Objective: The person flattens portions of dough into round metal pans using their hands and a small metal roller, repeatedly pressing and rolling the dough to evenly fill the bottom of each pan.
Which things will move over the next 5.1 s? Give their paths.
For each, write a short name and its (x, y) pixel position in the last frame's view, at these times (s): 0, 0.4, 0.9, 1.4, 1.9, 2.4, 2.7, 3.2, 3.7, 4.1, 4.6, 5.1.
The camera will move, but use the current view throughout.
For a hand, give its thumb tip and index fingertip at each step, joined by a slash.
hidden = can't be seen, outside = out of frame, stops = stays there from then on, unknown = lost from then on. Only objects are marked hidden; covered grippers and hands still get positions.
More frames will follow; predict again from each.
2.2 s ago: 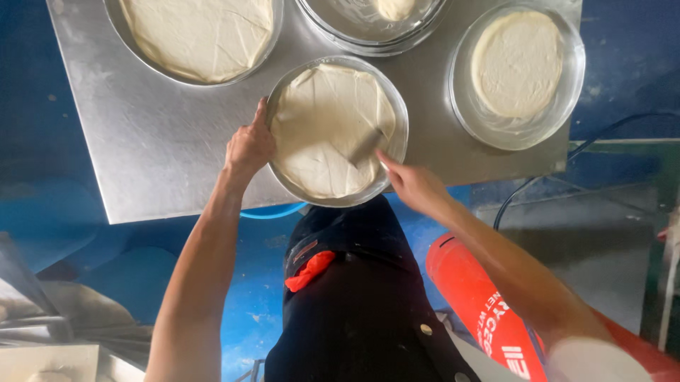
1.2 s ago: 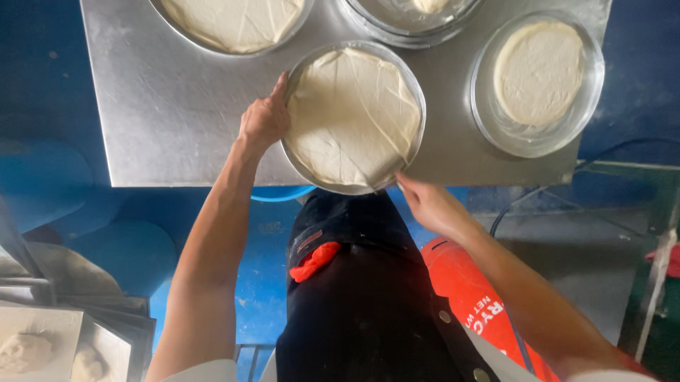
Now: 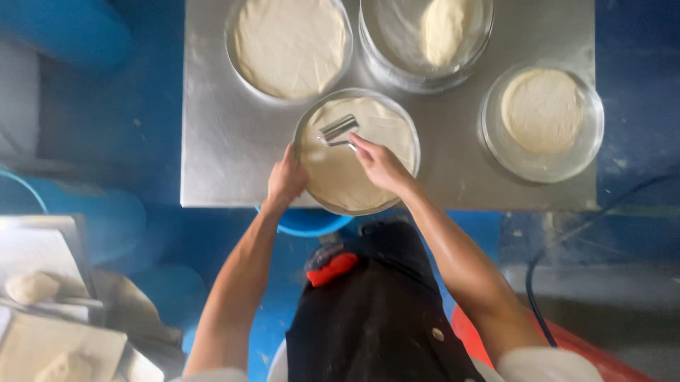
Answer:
small metal roller: (341, 133) (406, 196) (428, 199) (517, 189) (452, 145) (469, 126) (469, 126) (469, 126) (460, 121) (479, 138) (422, 184) (379, 188)
round metal pan: (356, 152) (279, 104) (216, 87) stops
pale dough portion: (356, 154) (280, 105) (216, 84) stops
round metal pan: (542, 122) (542, 122) (542, 122) (459, 142) (336, 178) (338, 158) (338, 158) (338, 158) (322, 154) (381, 166) (379, 160) (381, 160)
pale dough portion: (543, 110) (543, 110) (543, 110) (482, 116) (351, 151) (327, 149) (322, 150) (325, 178) (295, 139) (352, 170) (364, 167) (364, 170)
left hand: (299, 168)/(293, 147) (222, 145)/(200, 122) (329, 154)/(328, 148) (381, 138)/(385, 117) (279, 213)/(264, 198) (305, 144)/(282, 126) (308, 152)/(291, 144) (331, 211)/(298, 171) (261, 150)/(258, 139) (320, 183)/(307, 167) (372, 196)/(355, 164) (323, 144)/(320, 137)
right hand: (354, 152)/(347, 134) (421, 219)/(416, 201) (433, 232)/(433, 213) (506, 212)/(501, 222) (454, 167)/(463, 171) (328, 133)/(335, 106) (329, 138)/(339, 128) (376, 192)/(373, 163) (432, 139)/(450, 112) (477, 177)/(483, 153) (432, 218)/(434, 197) (394, 220)/(392, 199)

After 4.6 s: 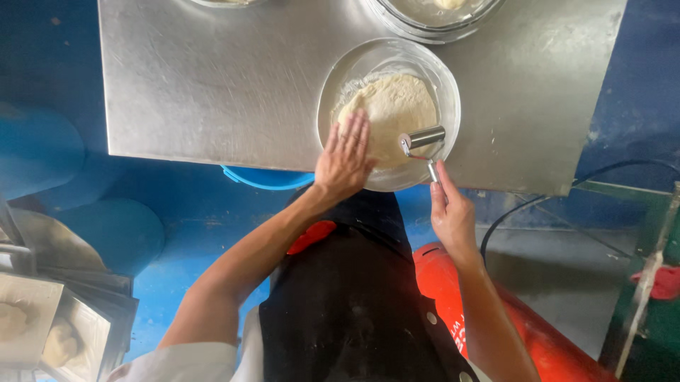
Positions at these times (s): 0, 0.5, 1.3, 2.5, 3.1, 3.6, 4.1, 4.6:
small metal roller: (425, 147) (381, 145) (366, 69) (406, 140) (403, 138) (401, 136) (407, 131) (399, 125)
round metal pan: (389, 115) (390, 115) (388, 117) (383, 122) (373, 90) (389, 129) (390, 121) (392, 136)
pale dough portion: (388, 119) (387, 121) (383, 115) (376, 118) (440, 103) (394, 125) (391, 116) (390, 138)
left hand: (374, 153)/(361, 115) (330, 86)/(327, 77) (325, 116)/(311, 74) (315, 112)/(317, 77) (273, 144)/(257, 95) (315, 104)/(328, 67) (315, 118)/(318, 85) (323, 137)/(321, 104)
right hand: (434, 185)/(441, 162) (396, 182)/(397, 159) (376, 90)/(376, 71) (411, 160)/(413, 137) (410, 118)/(418, 86) (407, 163)/(415, 141) (413, 156)/(420, 133) (405, 153)/(410, 132)

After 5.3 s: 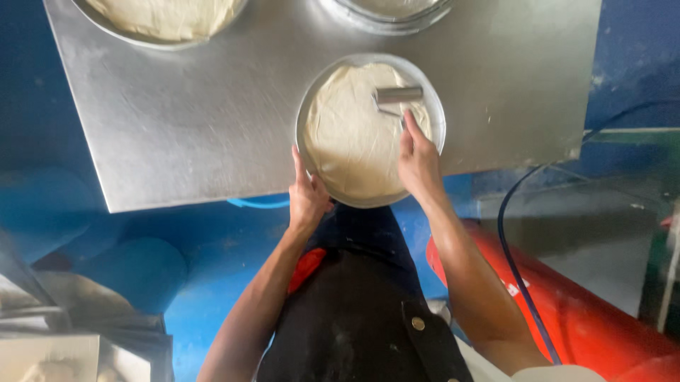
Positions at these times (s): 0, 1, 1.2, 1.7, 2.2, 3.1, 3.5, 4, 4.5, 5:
small metal roller: (399, 102) (379, 150) (331, 103) (429, 159) (424, 152) (456, 129) (459, 107) (537, 102) stops
round metal pan: (370, 131) (320, 107) (328, 125) (291, 98) (187, 9) (188, 32) (188, 44) stops
pale dough portion: (363, 131) (305, 117) (321, 134) (284, 103) (178, 13) (186, 21) (190, 25) stops
round metal pan: (388, 7) (388, 7) (388, 7) (388, 7) (388, 7) outside (332, 112) (407, 159) (365, 175) (368, 160)
pale dough portion: outside outside outside outside outside (388, 2) (400, 144) (400, 189) (387, 201) (353, 181)
left hand: (316, 176)/(287, 143) (248, 108)/(244, 74) (257, 117)/(255, 87) (232, 142)/(232, 140) (183, 94)/(192, 92) (168, 66)/(167, 65) (225, 134)/(222, 134) (317, 153)/(303, 127) (308, 182)/(291, 154) (372, 182)/(370, 147)
right hand: (400, 124)/(404, 98) (397, 155)/(382, 139) (353, 124)/(341, 98) (442, 189)/(440, 166) (440, 178)/(438, 156) (441, 163)/(443, 153) (439, 150)/(451, 135) (411, 178)/(423, 146) (402, 183)/(415, 169) (374, 169)/(385, 132)

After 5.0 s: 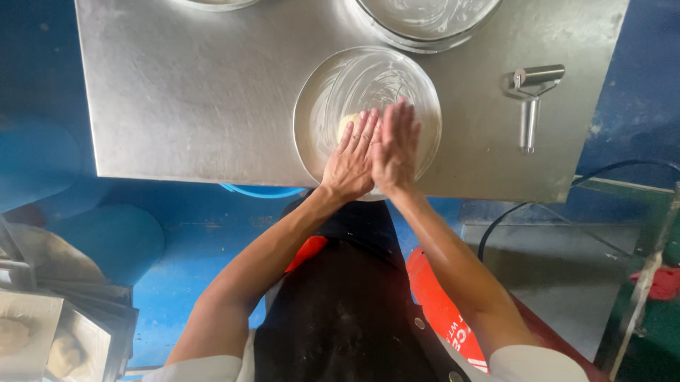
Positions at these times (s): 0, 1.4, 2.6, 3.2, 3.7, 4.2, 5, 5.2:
small metal roller: (534, 92) (534, 92) (534, 92) (534, 92) (534, 92) (542, 104) (456, 142) (405, 159)
round metal pan: (367, 122) (367, 122) (367, 122) (367, 122) (367, 122) (367, 122) (426, 126) (421, 138)
pale dough portion: (363, 136) (378, 106) (390, 103) (384, 106) (372, 121) (369, 128) (423, 130) (413, 136)
left hand: (372, 158)/(377, 121) (379, 109)/(374, 66) (330, 125)/(334, 116) (342, 146)/(347, 105) (346, 132)/(345, 90) (379, 132)/(370, 90) (338, 78)/(345, 56) (332, 121)/(330, 88)
right hand: (379, 141)/(395, 106) (375, 100)/(387, 66) (344, 171)/(359, 138) (342, 147)/(353, 112) (347, 110)/(348, 88) (518, 133)/(558, 121) (455, 170)/(462, 147) (406, 185)/(415, 159)

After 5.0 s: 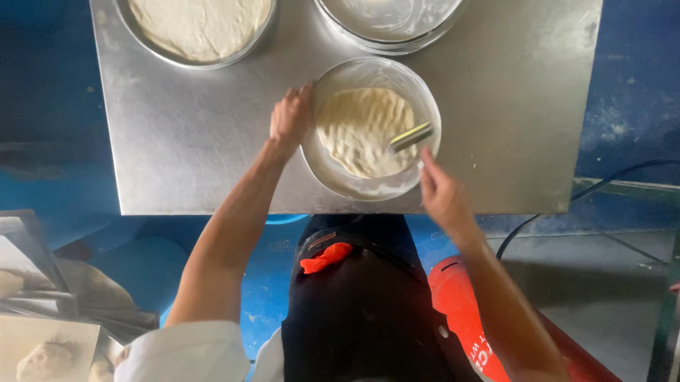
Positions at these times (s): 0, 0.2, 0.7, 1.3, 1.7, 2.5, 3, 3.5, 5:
small metal roller: (413, 142) (351, 167) (323, 143) (298, 90) (310, 107) (331, 132) (336, 125) (342, 96) (216, 97)
round metal pan: (370, 128) (357, 141) (317, 133) (315, 136) (313, 146) (334, 151) (332, 135) (345, 132) (287, 127)
pale dough portion: (367, 132) (363, 139) (344, 128) (341, 135) (337, 150) (349, 163) (350, 145) (354, 137) (300, 126)
left hand: (309, 98)/(313, 77) (310, 137)/(305, 108) (296, 124)/(298, 94) (300, 138)/(297, 104) (296, 161)/(301, 126) (315, 157)/(318, 129) (310, 172)/(300, 136) (321, 184)/(307, 154) (283, 155)/(261, 125)
right hand: (424, 170)/(428, 148) (381, 190)/(386, 164) (374, 158)/(377, 133) (357, 113)/(361, 91) (361, 138)/(364, 117) (377, 173)/(383, 148) (374, 164)/(382, 142) (390, 126)/(391, 106) (332, 111)/(328, 91)

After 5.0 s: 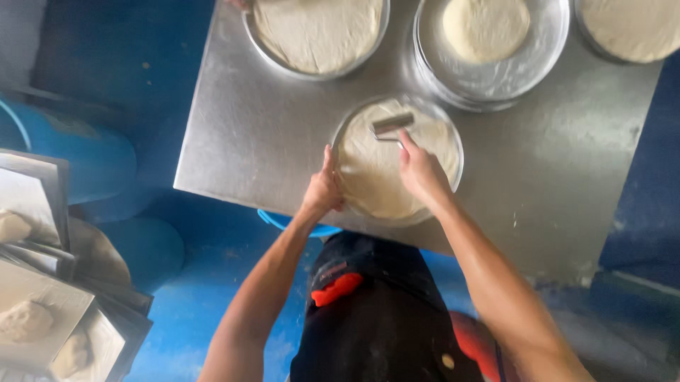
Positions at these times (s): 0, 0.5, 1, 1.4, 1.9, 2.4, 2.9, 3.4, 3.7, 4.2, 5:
small metal roller: (394, 128) (397, 138) (409, 110) (435, 181) (434, 149) (398, 107) (461, 167) (482, 182) (501, 182) (505, 197) (531, 152)
round metal pan: (396, 159) (388, 134) (396, 145) (411, 155) (404, 147) (416, 150) (346, 61) outside stops
pale dough portion: (395, 159) (388, 135) (392, 147) (410, 156) (402, 149) (413, 152) (344, 61) (349, 3) stops
round metal pan: (491, 34) (491, 34) (491, 34) (491, 34) (491, 34) (491, 34) (491, 34) (499, 20) (463, 12) (446, 114) (411, 163)
pale dough portion: (486, 25) (486, 25) (486, 25) (486, 25) (486, 25) (486, 25) (486, 25) (532, 2) outside (563, 68) (465, 156)
left hand: (340, 176)/(326, 144) (342, 178)/(320, 151) (346, 184)/(326, 157) (348, 190)/(330, 162) (341, 184)/(324, 157) (354, 179)/(331, 147) (303, 124)/(295, 120) outside outside (363, 65)/(357, 75) (417, 185)/(409, 148)
right hand: (403, 148)/(402, 130) (399, 169)/(407, 145) (417, 136)/(417, 117) (437, 207)/(441, 188) (437, 169)/(440, 151) (405, 115)/(405, 109) (467, 191)/(466, 176) (484, 208)/(490, 191) (499, 206)/(510, 189) (499, 216)/(513, 201) (520, 177)/(535, 163)

